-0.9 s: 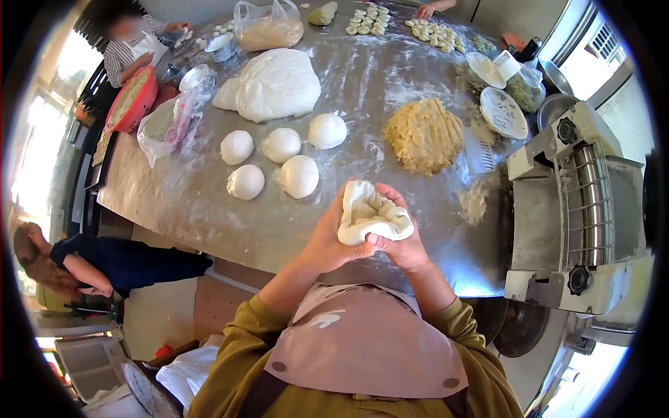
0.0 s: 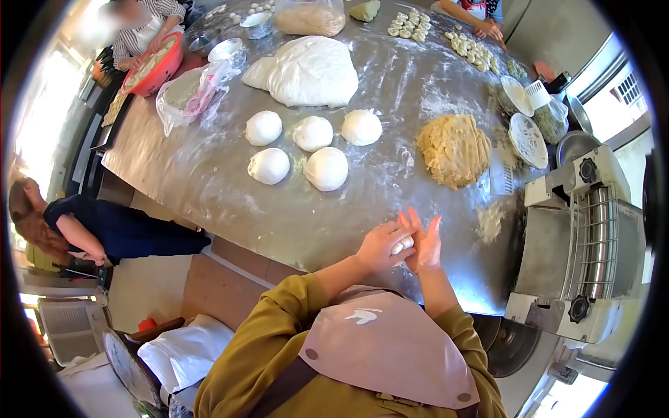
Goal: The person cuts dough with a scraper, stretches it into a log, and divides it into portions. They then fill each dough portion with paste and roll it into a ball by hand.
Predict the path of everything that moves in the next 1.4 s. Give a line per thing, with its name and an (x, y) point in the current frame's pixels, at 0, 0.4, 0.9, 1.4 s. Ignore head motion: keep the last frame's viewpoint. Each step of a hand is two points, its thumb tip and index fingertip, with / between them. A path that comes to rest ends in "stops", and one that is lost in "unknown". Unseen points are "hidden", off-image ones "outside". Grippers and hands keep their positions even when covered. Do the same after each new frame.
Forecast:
white dough portion: (402, 245) (416, 240) (405, 236) (424, 230)
left hand: (410, 253)/(411, 231) (425, 232)/(417, 205) (403, 197)/(397, 220) (429, 220)/(424, 213)
right hand: (440, 216)/(407, 209) (432, 216)/(402, 213) (451, 216)/(425, 203) (448, 226)/(433, 210)

